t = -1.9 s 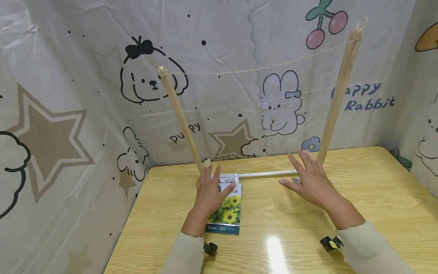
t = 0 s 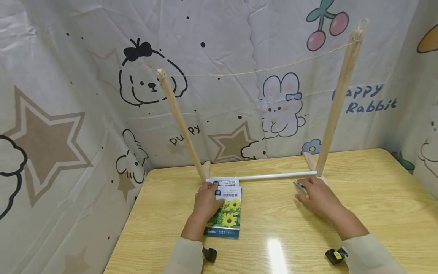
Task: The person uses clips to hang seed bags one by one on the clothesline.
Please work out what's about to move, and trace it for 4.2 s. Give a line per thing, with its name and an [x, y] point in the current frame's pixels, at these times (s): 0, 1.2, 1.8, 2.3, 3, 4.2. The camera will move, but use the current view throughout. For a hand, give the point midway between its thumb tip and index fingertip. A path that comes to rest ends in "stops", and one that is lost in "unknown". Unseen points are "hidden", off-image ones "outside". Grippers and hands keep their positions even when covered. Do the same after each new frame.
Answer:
sunflower seed bag: [224, 212] [227, 213] [229, 213] [230, 212] [230, 211] [232, 203]

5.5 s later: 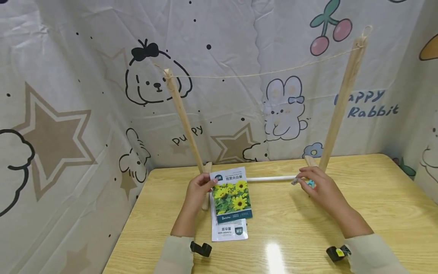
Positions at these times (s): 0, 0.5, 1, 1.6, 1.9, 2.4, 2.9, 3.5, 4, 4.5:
sunflower seed bag: [231, 195] [226, 189] [224, 186] [221, 183] [219, 179] [217, 173] [216, 167] [214, 161] [211, 156] [211, 150]
gray clothes clip: [296, 180] [297, 179] [301, 176] [301, 171] [301, 167] [301, 167] [296, 165] [294, 161] [293, 156] [292, 146]
left hand: [216, 176] [213, 173] [209, 170] [206, 167] [204, 163] [202, 158] [201, 151] [197, 145] [195, 140] [194, 134]
right hand: [296, 180] [297, 177] [301, 176] [302, 170] [300, 167] [298, 164] [297, 164] [294, 160] [291, 154] [291, 148]

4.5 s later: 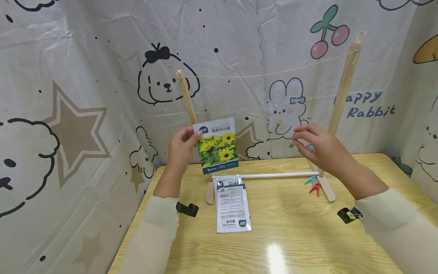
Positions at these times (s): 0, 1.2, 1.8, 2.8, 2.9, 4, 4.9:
sunflower seed bag: [217, 146] [211, 135] [211, 129] [212, 121] [212, 119] [211, 115] [210, 115]
gray clothes clip: [293, 142] [291, 125] [287, 121] [274, 99] [272, 96] [254, 69] [237, 63]
left hand: [201, 131] [194, 119] [195, 113] [195, 104] [194, 102] [194, 98] [194, 98]
right hand: [293, 143] [291, 127] [288, 121] [275, 97] [275, 93] [257, 64] [241, 56]

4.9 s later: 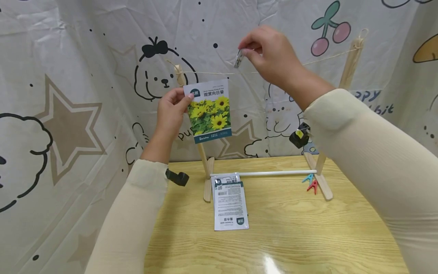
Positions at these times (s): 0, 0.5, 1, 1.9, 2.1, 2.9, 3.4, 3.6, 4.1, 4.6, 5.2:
gray clothes clip: [238, 59] [227, 64] [219, 66] [211, 72] [209, 75] [209, 75] [210, 78] [210, 79] [210, 81] [210, 77] [210, 77]
right hand: [242, 52] [229, 56] [221, 57] [210, 64] [209, 66] [207, 69] [207, 71] [207, 73] [207, 74] [211, 71] [222, 70]

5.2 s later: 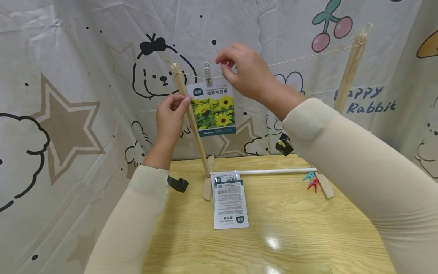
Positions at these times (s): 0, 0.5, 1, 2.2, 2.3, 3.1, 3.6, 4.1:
left hand: [190, 100] [190, 106] [192, 111] [198, 117] [198, 117] [202, 124] [203, 129] [205, 135]
right hand: [220, 67] [229, 71] [235, 75] [247, 93] [249, 95] [262, 102] [268, 105] [273, 109]

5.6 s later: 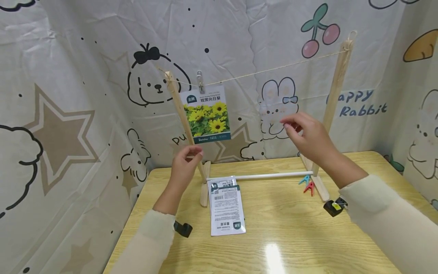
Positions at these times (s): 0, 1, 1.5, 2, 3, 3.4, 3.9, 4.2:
left hand: [202, 150] [203, 159] [204, 163] [205, 167] [210, 176] [213, 178] [216, 183] [217, 185]
right hand: [281, 125] [292, 131] [293, 137] [294, 143] [296, 154] [296, 157] [296, 160] [296, 163]

